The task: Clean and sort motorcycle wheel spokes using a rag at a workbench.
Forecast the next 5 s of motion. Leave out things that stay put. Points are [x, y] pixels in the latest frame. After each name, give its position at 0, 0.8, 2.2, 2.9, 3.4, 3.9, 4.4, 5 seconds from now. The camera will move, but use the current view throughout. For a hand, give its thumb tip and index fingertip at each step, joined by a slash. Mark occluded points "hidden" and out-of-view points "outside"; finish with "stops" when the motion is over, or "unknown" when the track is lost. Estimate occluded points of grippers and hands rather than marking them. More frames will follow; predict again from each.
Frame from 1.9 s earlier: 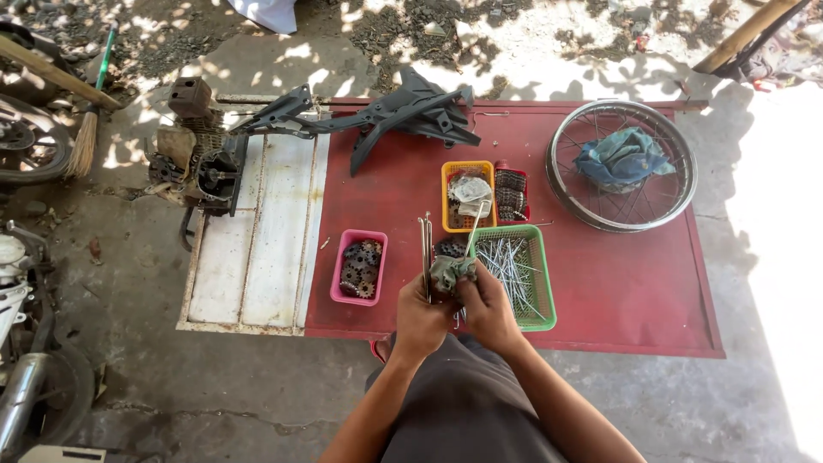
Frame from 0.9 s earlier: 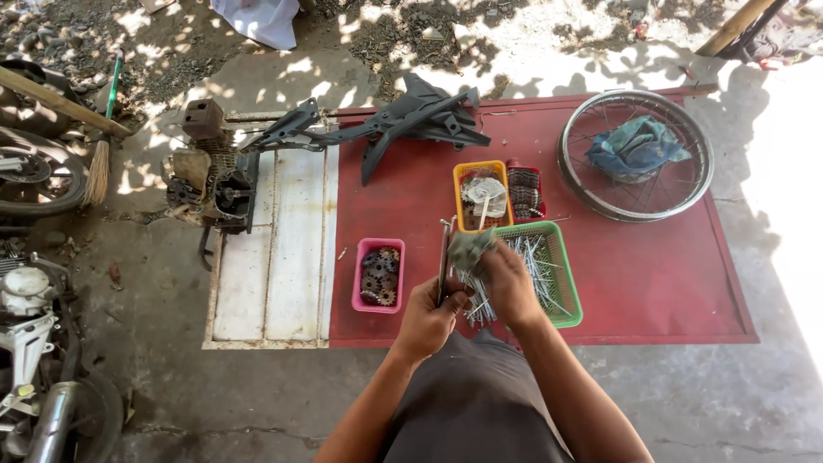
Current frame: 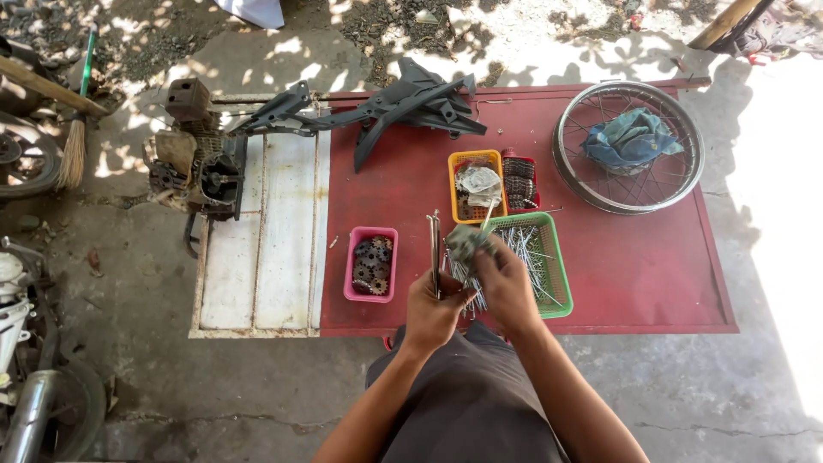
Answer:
gray-green rag: [465, 244] [496, 267] [500, 238] [503, 267] [494, 215] [435, 266] [529, 213] [488, 265]
bunch of metal spokes: [435, 256] [471, 257] [457, 256] [480, 254] [447, 269] [411, 254] [461, 258] [464, 260]
silver wheel spoke: [480, 240] [506, 240] [504, 244] [519, 231] [481, 258] [457, 241] [506, 256] [503, 233]
left hand: [477, 294]/[463, 295] [518, 279]/[513, 283] [493, 291]/[483, 292] [515, 285]/[512, 286] [464, 295]/[471, 300] [446, 287]/[445, 285] [491, 295]/[481, 293] [500, 283]/[503, 283]
right hand: [474, 252]/[461, 241] [507, 269]/[499, 274] [507, 234]/[490, 231] [514, 268]/[507, 278] [508, 213]/[496, 215] [445, 268]/[432, 273] [543, 198]/[529, 209] [497, 260]/[491, 278]

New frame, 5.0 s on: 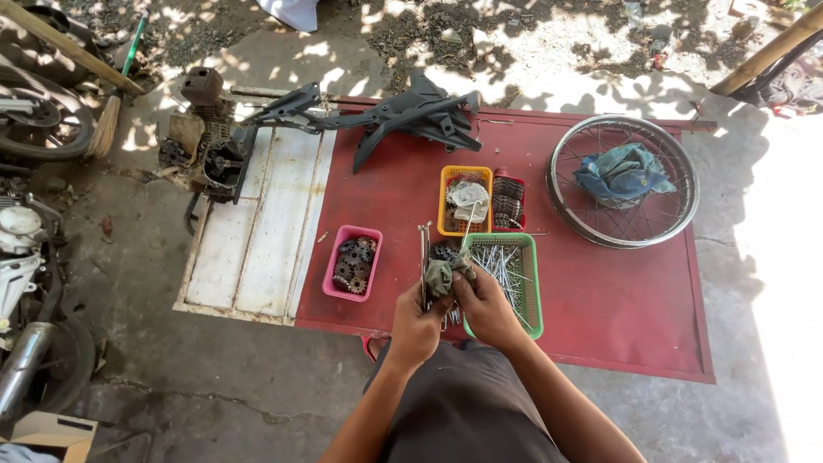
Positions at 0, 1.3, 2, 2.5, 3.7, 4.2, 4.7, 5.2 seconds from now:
gray-green rag: [445, 274] [484, 237] [473, 251] [421, 247] [481, 225] [445, 231] [418, 261] [497, 278]
bunch of metal spokes: [424, 266] [422, 268] [447, 272] [403, 263] [450, 275] [419, 267] [401, 255] [473, 267]
silver wheel spoke: [464, 244] [465, 269] [474, 264] [433, 241] [481, 259] [448, 262] [443, 241] [488, 255]
left hand: [456, 293]/[459, 294] [448, 310]/[438, 305] [466, 296]/[474, 304] [426, 294]/[428, 295] [468, 308]/[473, 307] [448, 309]/[441, 300] [424, 293]/[424, 292] [500, 292]/[499, 296]
right hand: [453, 270]/[446, 287] [496, 233]/[482, 238] [479, 240]/[465, 245] [427, 246]/[412, 251] [480, 251]/[477, 239] [452, 244]/[444, 257] [433, 265]/[419, 273] [493, 286]/[496, 288]

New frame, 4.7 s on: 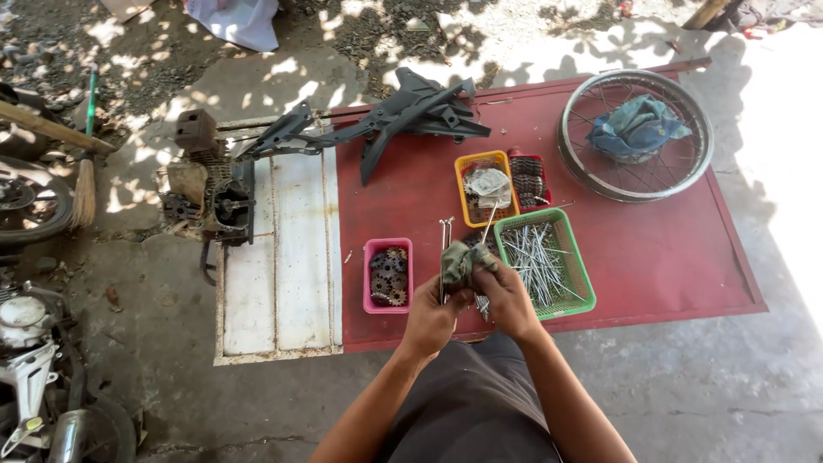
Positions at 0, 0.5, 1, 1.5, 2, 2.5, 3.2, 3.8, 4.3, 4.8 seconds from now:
gray-green rag: [463, 264] [539, 262] [572, 248] [539, 223] [472, 218] [512, 218] [536, 198] [539, 187] [463, 249] [550, 235]
bunch of metal spokes: [444, 261] [512, 257] [517, 252] [507, 243] [426, 246] [419, 245] [479, 259] [443, 247] [421, 238] [495, 284]
silver wheel spoke: [484, 238] [525, 242] hidden hidden hidden hidden hidden hidden hidden hidden
dark wheel spoke: hidden hidden hidden [520, 227] [451, 246] [457, 218] [520, 240] [495, 239] [470, 212] [531, 262]
left hand: [476, 294]/[476, 292] [545, 276]/[545, 280] [528, 260]/[541, 271] [519, 253]/[521, 280] [429, 266]/[447, 282] [439, 265]/[447, 269] [511, 286]/[509, 277] [463, 277]/[467, 271] [462, 271]/[453, 262] [512, 311]/[514, 303]
right hand: [479, 264]/[467, 275] [538, 271]/[541, 272] [573, 254]/[569, 258] [516, 232]/[523, 237] [456, 226]/[458, 241] [513, 216]/[505, 220] [532, 192]/[533, 206] [553, 174]/[542, 182] [454, 258]/[451, 258] [547, 231]/[552, 248]

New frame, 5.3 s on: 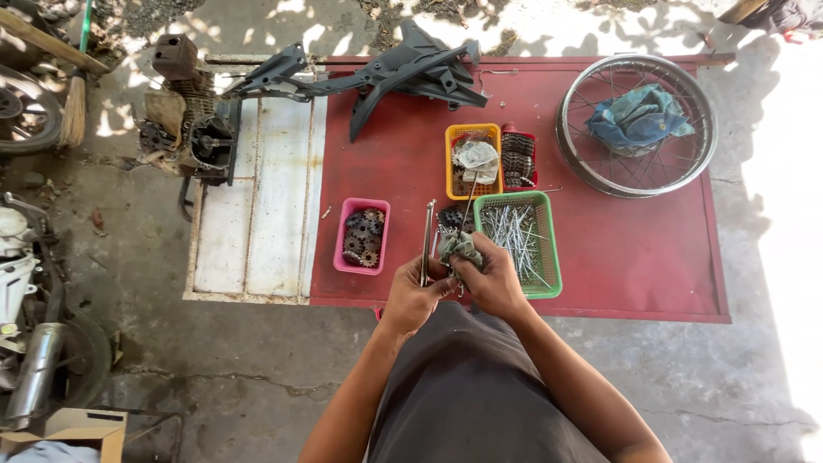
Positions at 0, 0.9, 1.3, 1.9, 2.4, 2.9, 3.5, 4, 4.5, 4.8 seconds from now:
gray-green rag: [458, 248] [409, 250] [446, 254] [441, 234] [419, 218] [426, 258] [479, 277] [472, 226] [421, 245] [396, 264]
bunch of metal spokes: [427, 243] [380, 230] [421, 240] [412, 243] [378, 246] [411, 239] [446, 265] [442, 276] [376, 251] [369, 250]
dark wheel spoke: [464, 219] [431, 215] [468, 219] [437, 235] [413, 238] [444, 222] [479, 235] [468, 255] [430, 245] [417, 245]
left hand: [455, 280]/[449, 277] [411, 266]/[402, 268] [454, 279]/[444, 278] [427, 271]/[430, 275] [408, 287]/[396, 285] [422, 266]/[425, 278] [491, 286]/[483, 293] [458, 303]/[461, 305] [405, 282]/[398, 282] [405, 281]/[396, 284]
right hand: [449, 261]/[452, 262] [399, 257]/[400, 258] [434, 266]/[437, 266] [438, 230]/[436, 232] [417, 211]/[405, 220] [418, 259]/[420, 267] [472, 286]/[472, 289] [471, 229]/[471, 243] [413, 244]/[405, 263] [385, 267]/[386, 273]

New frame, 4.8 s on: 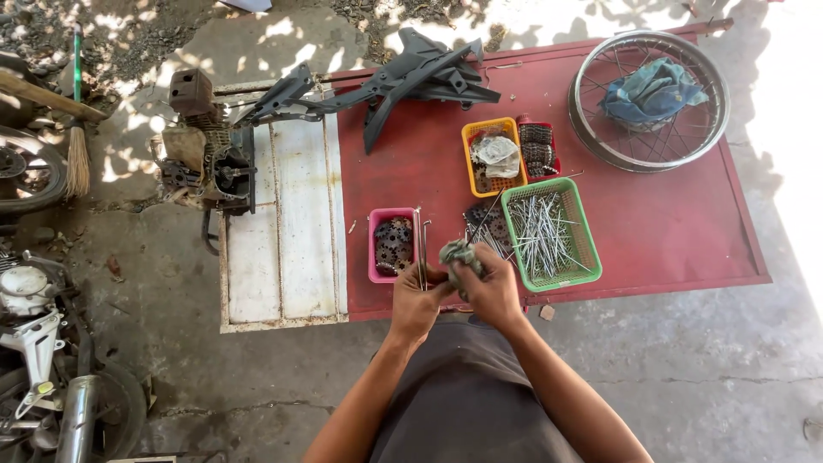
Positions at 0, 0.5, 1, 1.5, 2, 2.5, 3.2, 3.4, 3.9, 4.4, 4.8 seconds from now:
gray-green rag: [459, 258] [508, 225] [537, 219] [482, 241] [500, 223] [500, 240] [513, 222] [482, 232] [485, 218] [475, 236] [530, 224]
bunch of metal spokes: [420, 251] [473, 256] [469, 266] [457, 242] [437, 254] [474, 225] [485, 239] [459, 216] [435, 246] [455, 228] [490, 244]
dark wheel spoke: [472, 238] [507, 233] [530, 243] [484, 209] [481, 250] [513, 192] [519, 202] [496, 182] [479, 237] [494, 196] [535, 197]
left hand: [462, 276]/[453, 280] [493, 276]/[501, 286] [517, 287]/[503, 291] [479, 265]/[481, 276] [469, 292]/[458, 290] [493, 249]/[500, 262] [511, 259]/[516, 275] [470, 242]/[482, 258] [466, 287]/[455, 289] [468, 252]/[475, 270] [530, 269]/[526, 275]
right hand: [450, 264]/[451, 270] [503, 231]/[505, 242] [530, 221]/[536, 234] [477, 247]/[476, 253] [497, 213]/[487, 222] [497, 247]/[493, 255] [517, 210]/[511, 233] [479, 244]/[475, 251] [491, 215]/[478, 224] [473, 226]/[459, 242] [526, 211]/[517, 229]

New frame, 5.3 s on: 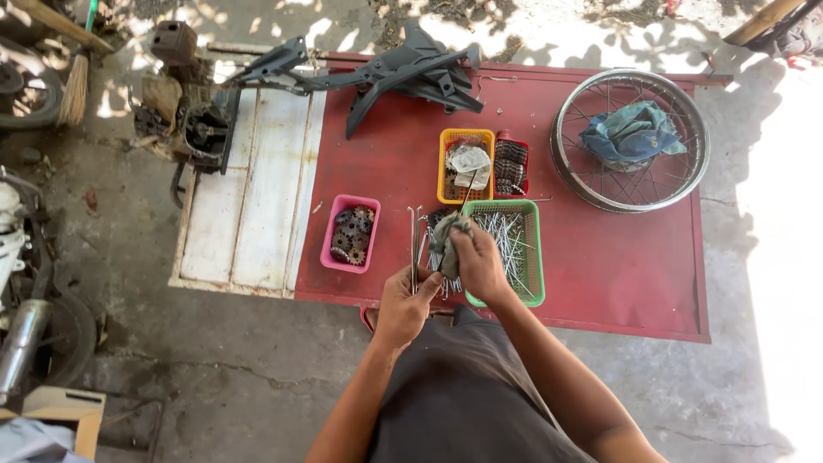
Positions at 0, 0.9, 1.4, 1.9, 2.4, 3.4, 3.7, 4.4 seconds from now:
gray-green rag: [449, 239] [389, 261] [447, 266] [518, 259] [457, 267] [418, 257] [458, 251] [492, 244]
bunch of metal spokes: [414, 250] [375, 251] [426, 253] [448, 247] [437, 253] [405, 235] [423, 246] [448, 277]
dark wheel spoke: [462, 216] [411, 232] [465, 230] hidden hidden hidden hidden hidden
thin metal wheel spoke: hidden hidden hidden hidden hidden [419, 243] [449, 246] [483, 267]
left hand: [440, 274]/[440, 286] [391, 285]/[387, 291] [429, 274]/[438, 290] [451, 267]/[470, 272] [440, 267]/[455, 291] [396, 256]/[410, 273] [422, 266]/[434, 271] [460, 302]/[469, 309]
right hand: [451, 225]/[437, 239] [389, 251]/[380, 266] [443, 260]/[441, 264] [507, 255]/[512, 269] [445, 257]/[445, 264] [416, 245]/[409, 252] [463, 234]/[453, 249] [493, 228]/[483, 248]

